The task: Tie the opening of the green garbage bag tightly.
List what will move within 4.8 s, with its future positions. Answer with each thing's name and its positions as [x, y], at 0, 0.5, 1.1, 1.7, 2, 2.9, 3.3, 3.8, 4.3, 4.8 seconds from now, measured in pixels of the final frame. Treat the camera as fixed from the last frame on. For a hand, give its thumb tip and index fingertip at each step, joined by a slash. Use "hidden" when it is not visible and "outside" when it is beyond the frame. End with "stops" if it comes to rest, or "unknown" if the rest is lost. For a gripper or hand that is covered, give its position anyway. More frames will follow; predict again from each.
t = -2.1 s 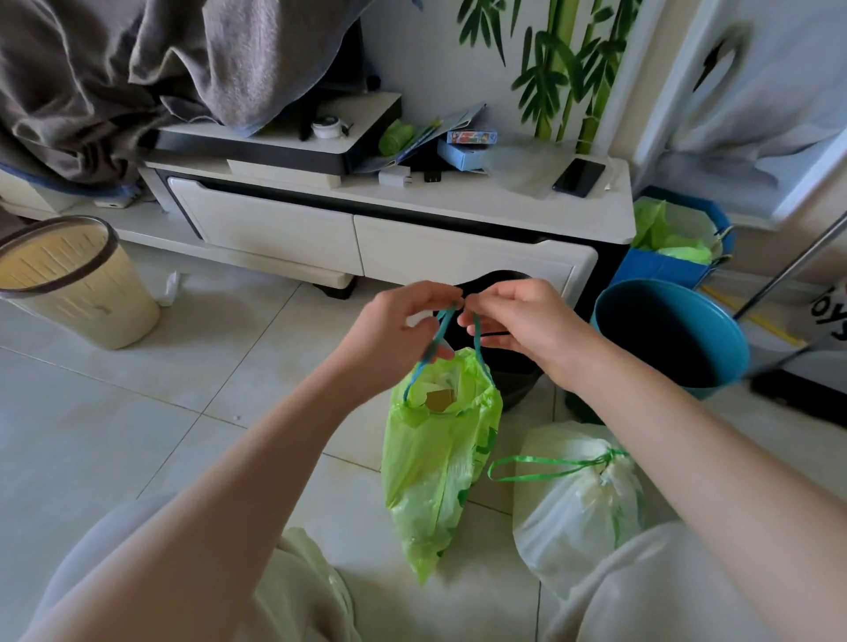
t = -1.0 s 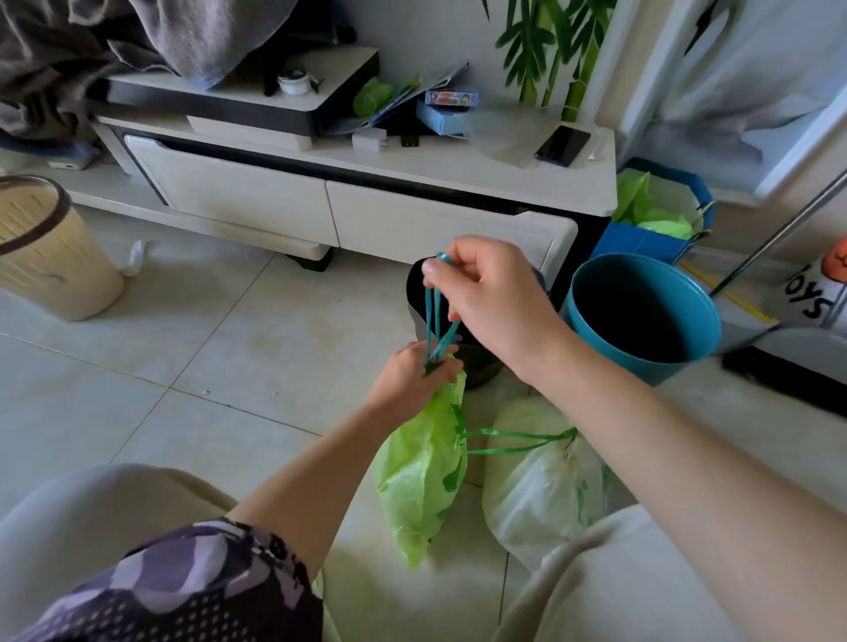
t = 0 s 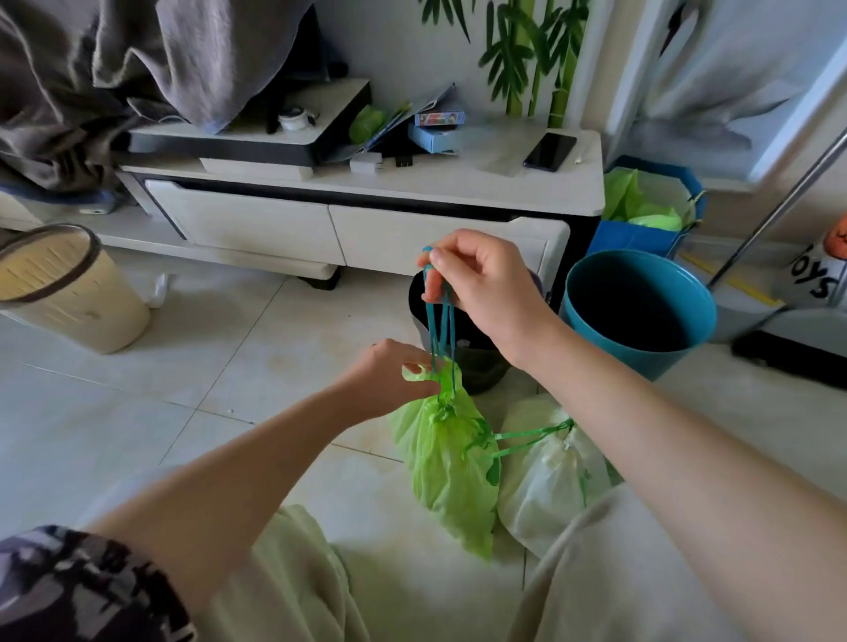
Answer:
green garbage bag with blue drawstring: [447, 458] [456, 450] [443, 449] [439, 456] [438, 451] [436, 451] [429, 466] [425, 469] [423, 467] [422, 462]
left hand: [438, 387]/[443, 366] [454, 351]/[465, 357] [440, 370]/[441, 390] [450, 362]/[453, 388] [441, 354]/[454, 373] [437, 368]/[442, 373] [408, 380]/[408, 375] [411, 362]/[409, 364] [418, 366]/[414, 365] [409, 360]/[405, 363]
right hand: [438, 252]/[425, 271] [496, 219]/[479, 231] [480, 239]/[471, 251] [448, 288]/[438, 271] [453, 342]/[467, 366] [434, 375]/[428, 376] [428, 384]/[428, 387] [429, 373]/[437, 384] [457, 323]/[457, 322] [480, 302]/[478, 303]

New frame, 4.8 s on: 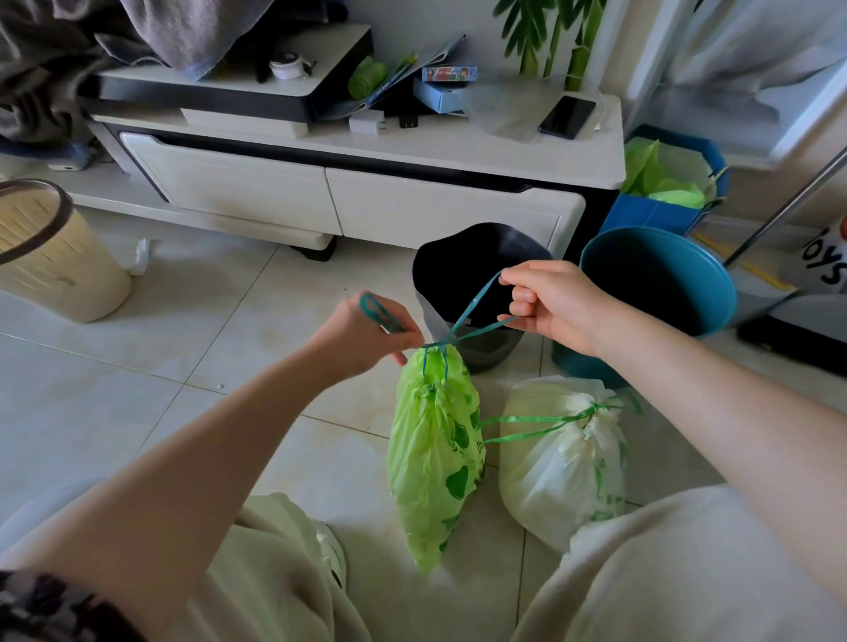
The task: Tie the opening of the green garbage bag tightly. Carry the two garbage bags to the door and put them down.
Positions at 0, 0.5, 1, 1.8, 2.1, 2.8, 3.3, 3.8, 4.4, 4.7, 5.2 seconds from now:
green garbage bag with blue drawstring: [433, 451] [430, 454] [433, 454] [436, 445] [440, 449] [453, 459] [453, 453] [458, 459] [503, 358] [584, 308] outside
white garbage bag with green drawstring: [562, 458] [562, 458] [562, 458] [562, 458] [562, 458] [582, 476] [571, 482] [589, 485] [607, 369] [680, 316] outside
left hand: [420, 341]/[416, 345] [364, 370]/[355, 368] [394, 267]/[377, 281] [428, 236]/[434, 245] [441, 246]/[447, 263] [468, 254]/[480, 269] [499, 263]/[512, 279] [515, 269]/[525, 288] [598, 258]/[600, 268] [671, 234]/[680, 233] outside
right hand: [500, 279]/[498, 280] [530, 315]/[527, 310] [527, 252]/[514, 256] [478, 307]/[473, 311] [577, 355]/[559, 360] [597, 359]/[588, 352] [526, 439]/[524, 419] [587, 356]/[568, 341] [647, 308]/[701, 303] [714, 298]/[772, 295] unknown

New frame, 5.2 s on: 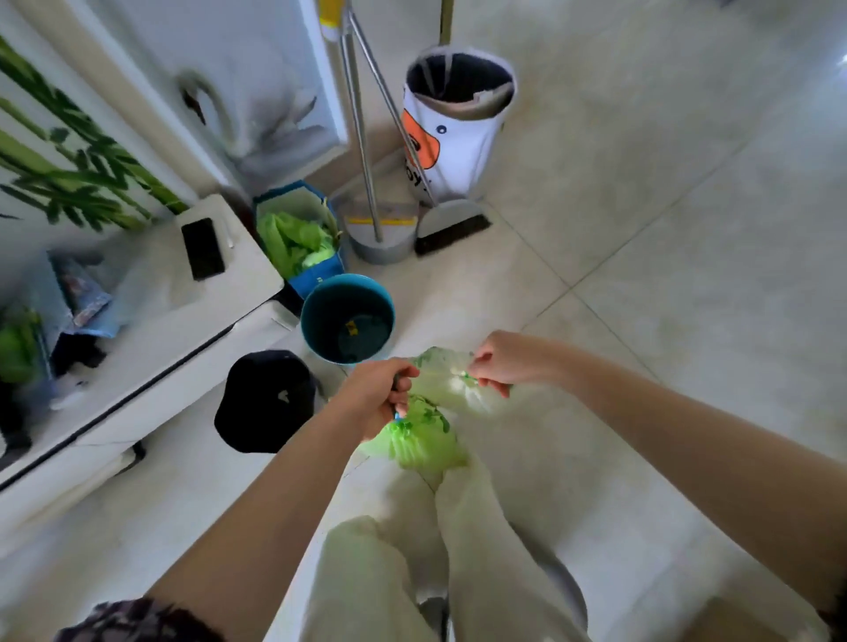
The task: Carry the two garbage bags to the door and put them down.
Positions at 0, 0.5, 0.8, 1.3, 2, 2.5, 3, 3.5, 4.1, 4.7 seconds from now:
green garbage bag with blue drawstring: [417, 439] [656, 366] outside outside outside outside outside outside outside hidden
white garbage bag with green drawstring: [459, 381] [815, 343] outside outside outside outside outside outside outside hidden
left hand: [409, 367]/[414, 377] [660, 234]/[682, 246] outside outside outside outside outside outside unknown
right hand: [477, 372]/[484, 390] outside outside outside outside outside outside unknown

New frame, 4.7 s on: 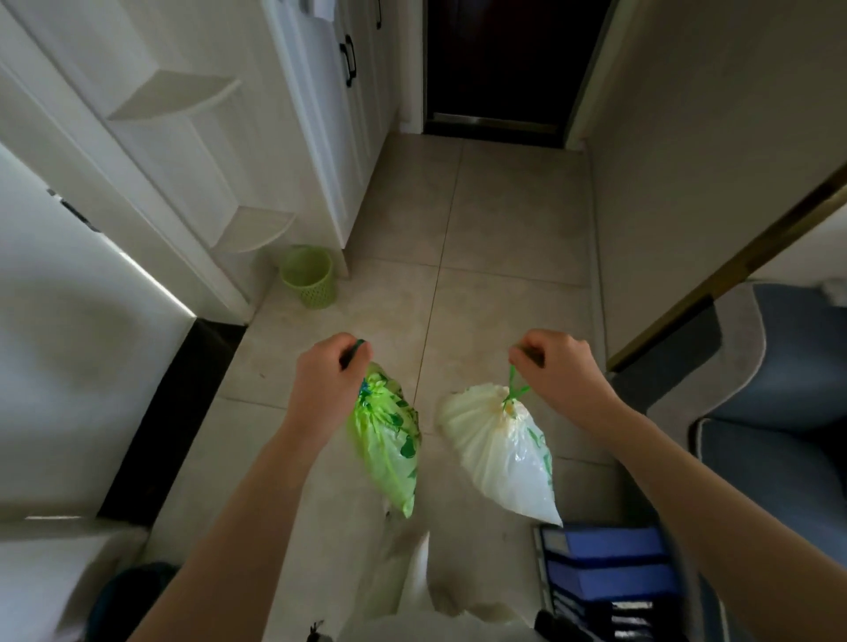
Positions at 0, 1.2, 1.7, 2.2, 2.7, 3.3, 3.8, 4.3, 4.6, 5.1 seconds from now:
green garbage bag with blue drawstring: [385, 437] [464, 75] [474, 11] outside outside outside [451, 3] [445, 35] [440, 40] [446, 53]
white garbage bag with green drawstring: [502, 450] [512, 83] [506, 23] outside outside outside outside [458, 28] [460, 36] [458, 52]
left hand: [364, 345]/[355, 370] [453, 29]/[455, 41] outside outside outside outside [440, 3]/[442, 2] [439, 40]/[441, 35] [446, 43]/[448, 38] [427, 48]/[430, 48]
right hand: [517, 348]/[532, 367] [524, 19]/[526, 32] outside outside outside outside outside [459, 18]/[464, 21] [460, 32]/[463, 33] [446, 39]/[446, 39]

